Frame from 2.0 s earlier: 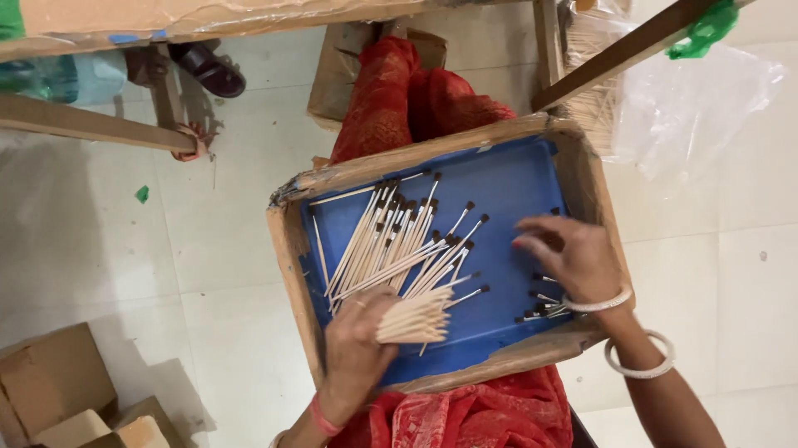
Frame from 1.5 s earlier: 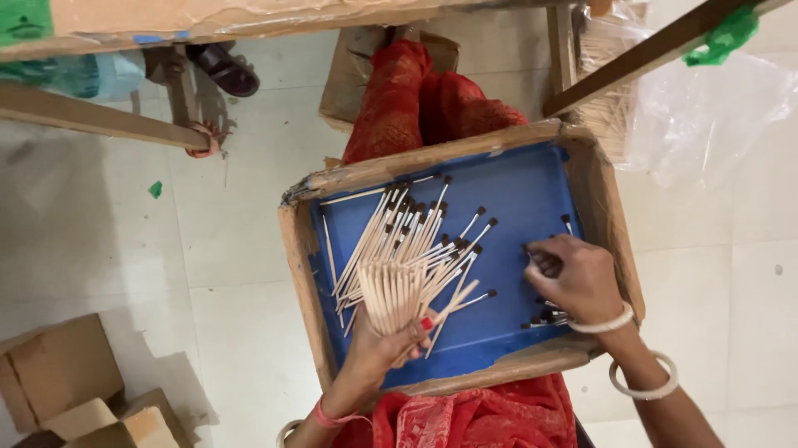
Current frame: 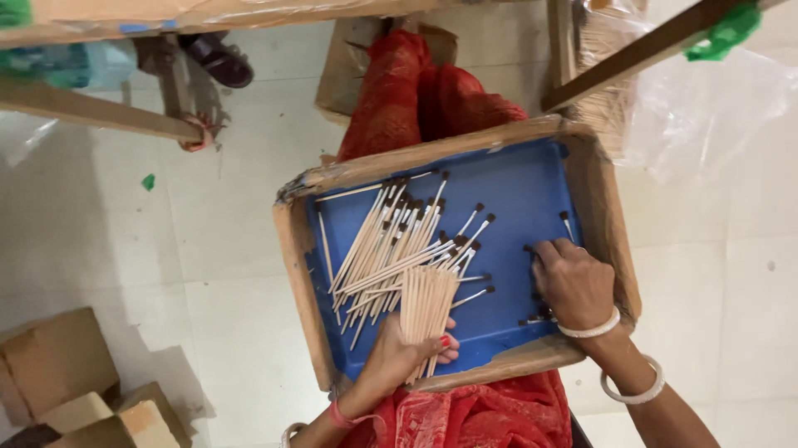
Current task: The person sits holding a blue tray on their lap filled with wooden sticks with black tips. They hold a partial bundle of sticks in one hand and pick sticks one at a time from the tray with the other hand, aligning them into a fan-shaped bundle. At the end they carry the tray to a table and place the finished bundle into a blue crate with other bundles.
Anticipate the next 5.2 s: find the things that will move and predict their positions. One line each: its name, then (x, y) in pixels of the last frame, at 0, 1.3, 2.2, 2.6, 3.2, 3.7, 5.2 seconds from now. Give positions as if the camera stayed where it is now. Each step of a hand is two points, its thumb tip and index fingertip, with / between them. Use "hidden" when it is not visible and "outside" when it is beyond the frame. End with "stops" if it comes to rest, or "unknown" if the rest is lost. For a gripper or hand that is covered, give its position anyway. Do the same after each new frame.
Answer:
bundle of wooden sticks: (426, 309) (427, 302) (415, 302) (420, 301) (426, 321) (431, 305) (412, 278)
black-tipped wooden brush: hidden hidden (471, 312) (486, 302) (454, 282) hidden hidden
left hand: (446, 338)/(452, 322) (450, 336)/(449, 320) (446, 328)/(448, 325) (447, 327)/(448, 316) (428, 324)/(428, 297) (445, 332)/(455, 316) (437, 301)/(441, 296)
right hand: (538, 260)/(542, 251) (515, 272)/(511, 265) (526, 281)/(521, 268) (530, 272)/(519, 267) (533, 244)/(535, 231) (534, 254)/(539, 237) (558, 267)/(564, 256)

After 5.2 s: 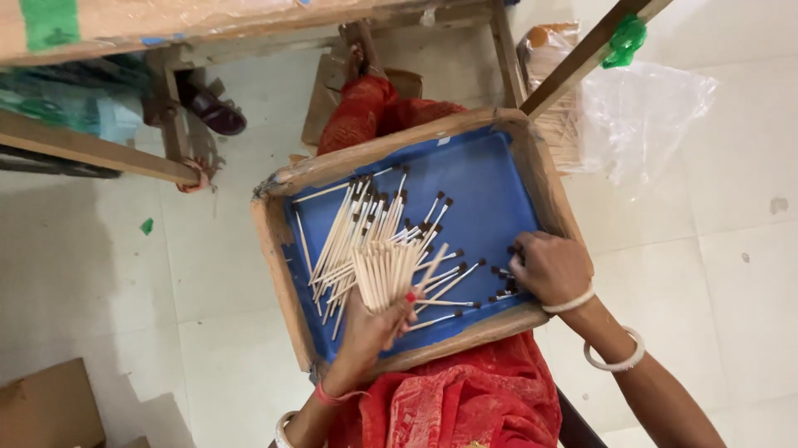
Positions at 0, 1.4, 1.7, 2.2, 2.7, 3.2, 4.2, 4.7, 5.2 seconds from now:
bundle of wooden sticks: (385, 276) (417, 303) (408, 297) (405, 286) (415, 298) (416, 305) (411, 298) (409, 287) (407, 284)
black-tipped wooden brush: (430, 271) (474, 305) hidden hidden hidden hidden hidden hidden hidden
black-tipped wooden brush: hidden hidden hidden (450, 294) (475, 310) (450, 285) hidden hidden hidden
left hand: (410, 295)/(414, 291) (439, 334)/(439, 317) (389, 312)/(407, 292) (427, 311)/(431, 307) (447, 331)/(450, 330) (426, 319)/(430, 300) (435, 326)/(441, 323) (402, 315)/(411, 284) (425, 307)/(429, 288)
right hand: (516, 255)/(520, 246) (507, 279)/(498, 275) (505, 283)/(505, 267) (503, 263)/(502, 253) (521, 272)/(520, 257) (485, 263)/(484, 241) (489, 261)/(484, 248) (471, 255)/(465, 242) (517, 262)/(511, 254)

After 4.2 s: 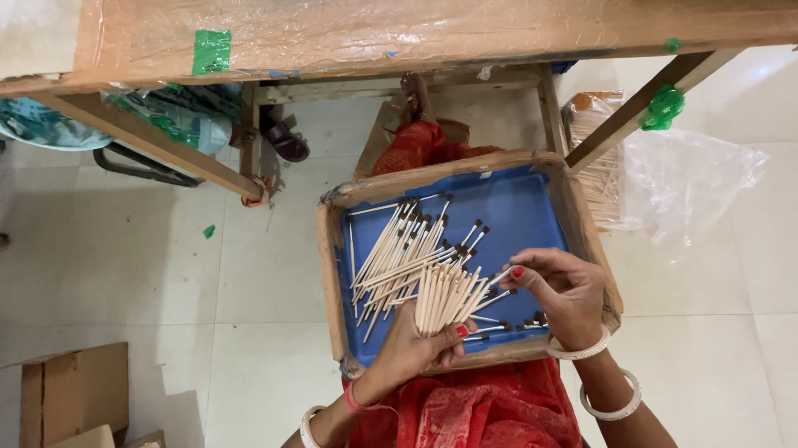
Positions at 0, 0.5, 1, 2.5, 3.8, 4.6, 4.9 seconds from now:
bundle of wooden sticks: (444, 300) (441, 293) (438, 295) (455, 310) (441, 300) (422, 290) (434, 296)
left hand: (465, 328)/(470, 326) (433, 319)/(443, 291) (453, 319)/(459, 302) (435, 327)/(447, 298) (464, 330)/(467, 322) (444, 313)/(452, 300) (459, 319)/(460, 315)
right hand: (519, 270)/(516, 258) (502, 270)/(497, 258) (545, 286)/(540, 279) (521, 275)/(516, 262) (534, 289)/(530, 284) (524, 285)/(526, 277) (531, 280)/(527, 268)

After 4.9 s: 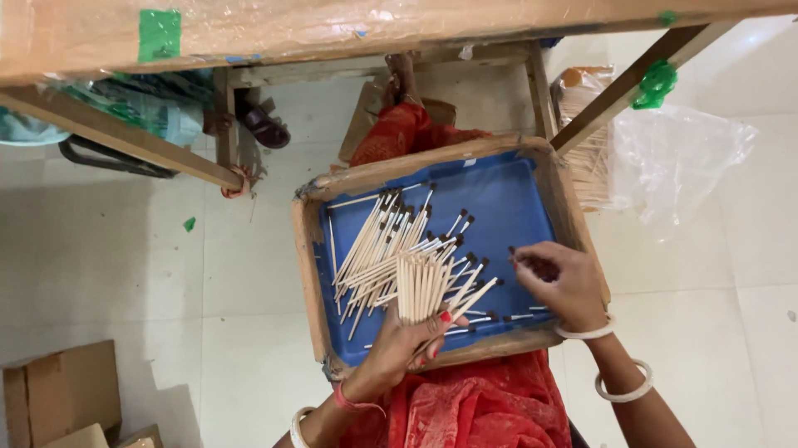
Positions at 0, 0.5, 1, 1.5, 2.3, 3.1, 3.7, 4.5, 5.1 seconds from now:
bundle of wooden sticks: (420, 289) (425, 290) (427, 306) (408, 287) (441, 308) (401, 272) (427, 291) (453, 313) (397, 277)
left hand: (447, 312)/(448, 307) (451, 314)/(453, 311) (409, 321)/(416, 282) (440, 309)/(444, 302) (427, 315)/(446, 288) (424, 298)/(434, 288) (445, 317)/(456, 319) (444, 327)/(450, 311) (420, 283)/(430, 284)
right hand: (520, 267)/(517, 256) (523, 276)/(518, 263) (523, 265)/(526, 255) (523, 275)/(521, 265) (491, 276)/(491, 252) (502, 261)/(493, 257) (506, 260)/(500, 257) (491, 281)/(488, 277) (510, 314)/(515, 310)

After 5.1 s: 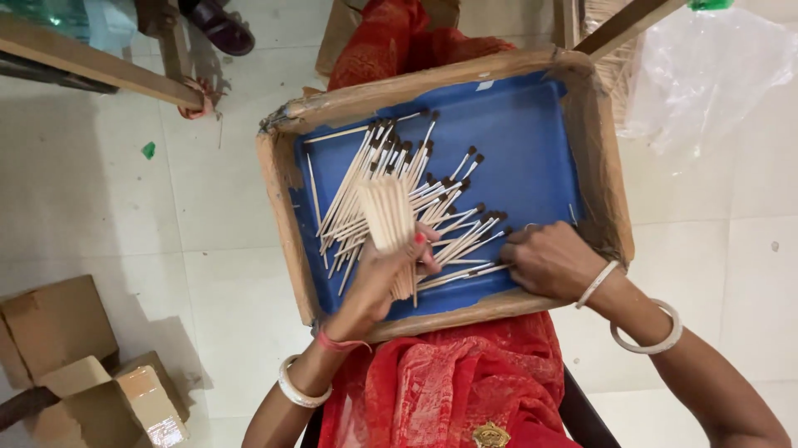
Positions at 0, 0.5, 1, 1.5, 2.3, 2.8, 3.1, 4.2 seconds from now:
bundle of wooden sticks: (390, 227) (395, 231) (400, 252) (415, 258) (432, 258) (427, 257) (425, 258) (427, 277)
plain wooden stick: (480, 273) (487, 265) (448, 253) (434, 247) hidden hidden hidden hidden
left hand: (417, 234)/(429, 235) (429, 248)/(442, 245) (427, 266)/(440, 259) (433, 270)/(440, 257) (445, 275)/(457, 282) (445, 277)/(454, 268) (443, 281)/(453, 266) (414, 266)/(409, 233)
right hand: (514, 266)/(520, 262) (516, 272)/(513, 260) (465, 271)/(463, 250) (452, 272)/(451, 258) (531, 245)/(534, 237) (517, 230)/(500, 223) (517, 239)/(511, 229) (556, 251)/(560, 242)

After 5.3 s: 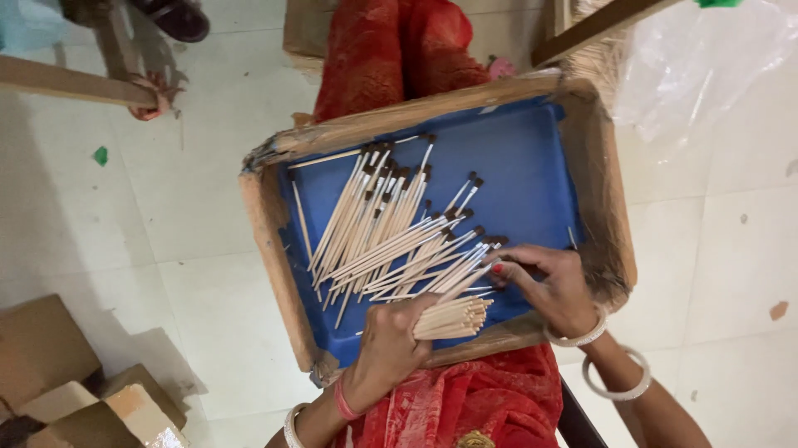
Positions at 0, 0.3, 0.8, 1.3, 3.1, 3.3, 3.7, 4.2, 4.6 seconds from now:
bundle of wooden sticks: (449, 320) (406, 303) (422, 284) (426, 283) (425, 215) (398, 261) (401, 250) (440, 268) (415, 260)
black-tipped wooden brush: hidden hidden hidden hidden hidden (459, 253) (465, 255) (472, 242) hidden
left hand: (429, 327)/(450, 300) (421, 297)/(419, 273) (441, 304)/(453, 297) (446, 311)/(452, 291) (440, 272)/(432, 239) (441, 290)/(443, 268) (437, 273)/(447, 266) (450, 275)/(443, 270) (410, 264)/(415, 222)
right hand: (500, 268)/(491, 254) (568, 269)/(574, 257) (535, 251)/(533, 231) (516, 254)/(512, 241) (467, 165)/(457, 161) (483, 200)/(475, 193) (514, 208)/(508, 197) (514, 212)/(508, 207) (542, 220)/(546, 201)

